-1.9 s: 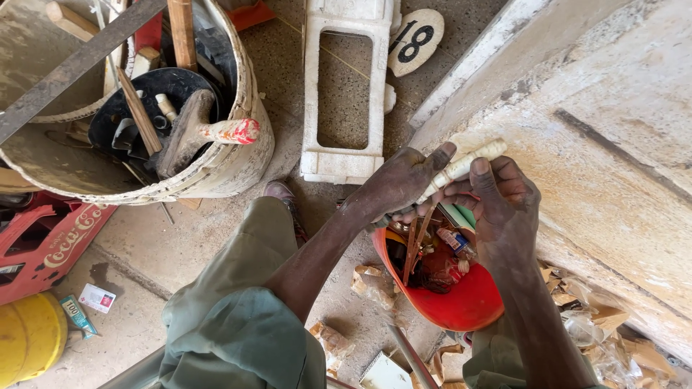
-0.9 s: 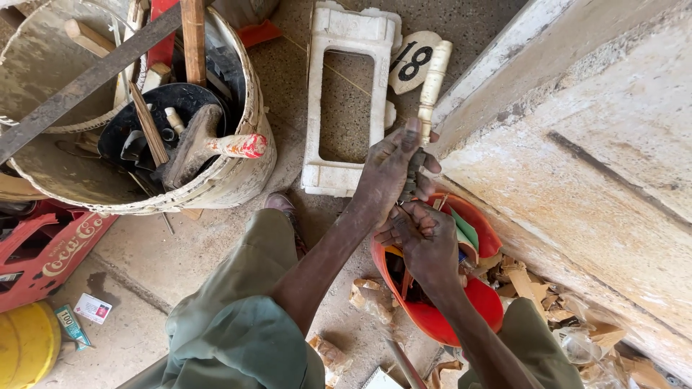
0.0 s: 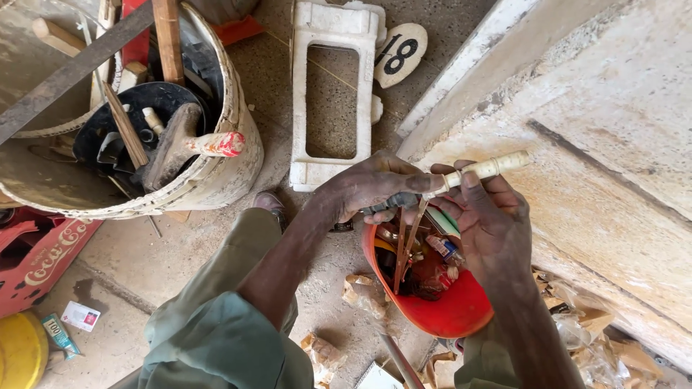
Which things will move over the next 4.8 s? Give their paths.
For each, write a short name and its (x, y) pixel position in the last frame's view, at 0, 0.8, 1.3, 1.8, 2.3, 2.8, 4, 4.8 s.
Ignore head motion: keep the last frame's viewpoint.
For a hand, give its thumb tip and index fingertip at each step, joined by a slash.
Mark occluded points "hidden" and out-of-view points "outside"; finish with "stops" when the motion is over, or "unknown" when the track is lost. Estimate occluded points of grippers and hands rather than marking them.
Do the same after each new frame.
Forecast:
cream carved spindle: (484, 171) (506, 171) (527, 173) (474, 180) (471, 180) (473, 180) (406, 211) (379, 214)
dark beads on a metal wire: (398, 201) (404, 191) (403, 191) (407, 193) (403, 187) (401, 181) (377, 173) (335, 142)
left hand: (438, 177)/(437, 193) (436, 159)/(411, 196) (434, 161)/(411, 196) (418, 165)/(420, 192) (418, 156)/(426, 167) (394, 122)/(399, 171) (359, 146)/(363, 148) (311, 114)/(310, 103)
right hand: (473, 180)/(462, 172) (491, 173)/(483, 185) (515, 170)/(507, 190) (445, 189)/(446, 183) (449, 179)/(443, 188) (443, 181)/(445, 193) (366, 202)/(384, 189) (383, 245)/(388, 202)

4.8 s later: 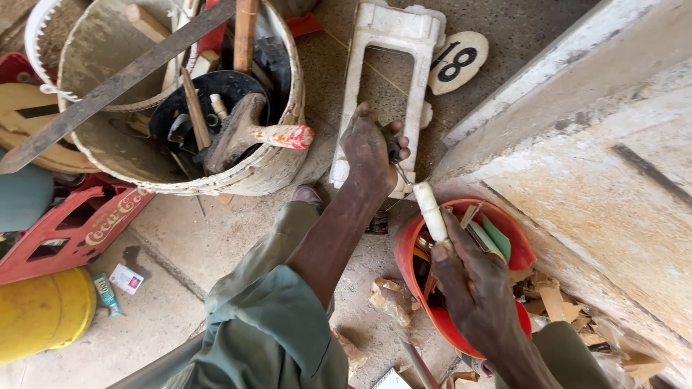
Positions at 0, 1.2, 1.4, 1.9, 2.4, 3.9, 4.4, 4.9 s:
cream carved spindle: (435, 223) (438, 222) (436, 223) (429, 218) (422, 201) (411, 206) (409, 214) (404, 206)
dark beads on a metal wire: (390, 145) (421, 159) (419, 157) (407, 149) (396, 142) (393, 138) (405, 153) (402, 143)
left hand: (371, 115)/(370, 104) (403, 120)/(412, 116) (399, 119)/(413, 113) (402, 120)/(413, 113) (372, 110)/(380, 105) (379, 95)/(391, 89) (402, 115)/(411, 110) (404, 108)/(410, 104)
right hand: (438, 254)/(444, 211) (437, 238)/(439, 212) (442, 232)/(425, 226) (433, 233)/(426, 214) (440, 232)/(428, 220) (418, 246)/(410, 221) (404, 260)/(409, 226) outside/(393, 350)

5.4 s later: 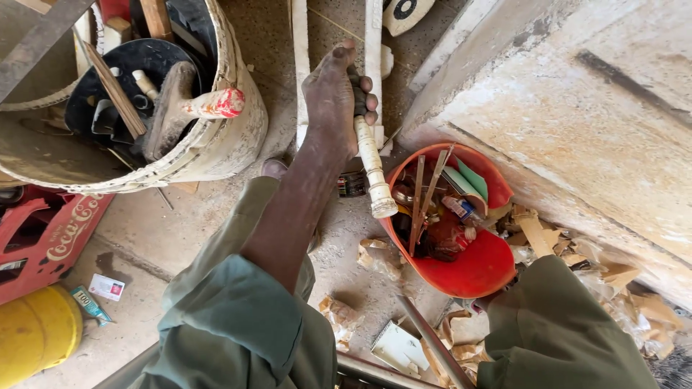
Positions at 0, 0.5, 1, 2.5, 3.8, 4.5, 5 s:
cream carved spindle: (373, 168) (379, 165) (381, 173) (375, 176) (378, 179) stops
dark beads on a metal wire: (358, 95) (365, 93) (365, 101) (366, 107) (372, 110) (374, 116) (377, 116)
small beige ornament: hidden hidden hidden (481, 247) (488, 256) (476, 257) (454, 282)
left hand: (348, 49)/(358, 44) (348, 40)/(361, 51) (343, 49)/(355, 46) (354, 46)/(366, 54) (359, 49)/(372, 58) (366, 57)/(373, 53) (369, 60)/(381, 64)

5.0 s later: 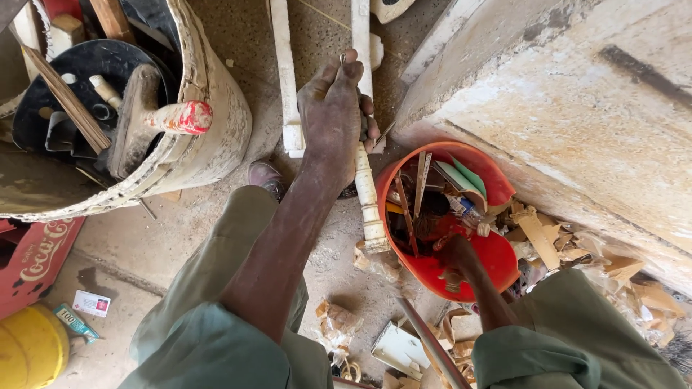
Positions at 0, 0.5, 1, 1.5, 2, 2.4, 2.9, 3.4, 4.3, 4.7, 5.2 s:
yellow plastic piece: (394, 209) (394, 209) (394, 209) (394, 209) (429, 234) (453, 252) (464, 222) stops
black round part: hidden hidden (439, 253) (464, 225) hidden hidden hidden hidden hidden hidden hidden
small beige ornament: (452, 280) (463, 274) (477, 268) hidden hidden hidden hidden hidden (433, 264) (495, 258) hidden
left hand: (350, 59)/(364, 61) (357, 60)/(364, 55) (360, 58)/(373, 68) (355, 58)/(366, 76) (361, 62)/(369, 71) (361, 62)/(369, 67) (362, 58)/(369, 71) (363, 71)/(366, 62) (359, 68)/(363, 61) (361, 67)/(368, 62) (366, 67)/(372, 66)
right hand: (440, 255)/(444, 258) (403, 229)/(402, 217) (452, 231)/(441, 223) (486, 211)/(468, 195) (401, 227)/(402, 227) (451, 241)/(448, 236) (400, 223)/(402, 225) (442, 244)/(449, 248) (399, 227)/(397, 233) (469, 199)/(467, 210) (460, 218)/(468, 227)

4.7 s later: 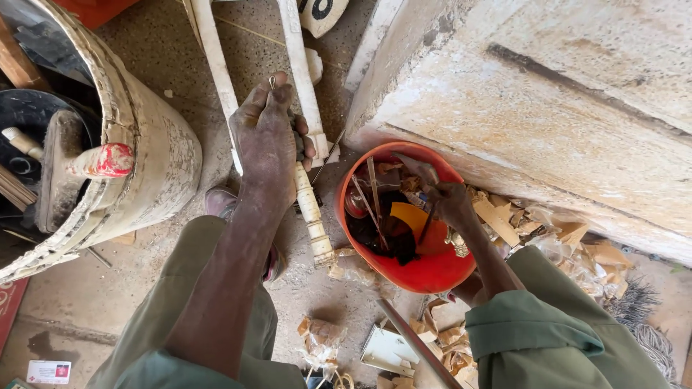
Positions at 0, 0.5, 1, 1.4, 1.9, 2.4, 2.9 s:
cream carved spindle: (311, 214) (312, 215) (313, 214) (317, 218) (313, 227) (308, 225) (308, 229)
dark beads on a metal wire: (298, 143) (300, 144) (303, 145) (312, 148) (308, 155) stops
left hand: (283, 82)/(292, 76) (289, 81)/(296, 79) (283, 79)/(294, 79) (299, 92)/(304, 84) (296, 98)/(302, 90) (295, 95)/(300, 87) (298, 102)/(303, 92)
right hand: (425, 190)/(426, 201) (421, 209)/(429, 217) (355, 235)/(355, 228) (361, 238)/(355, 230) (372, 237)/(368, 227) (379, 244)/(386, 246) (363, 227)/(367, 222)

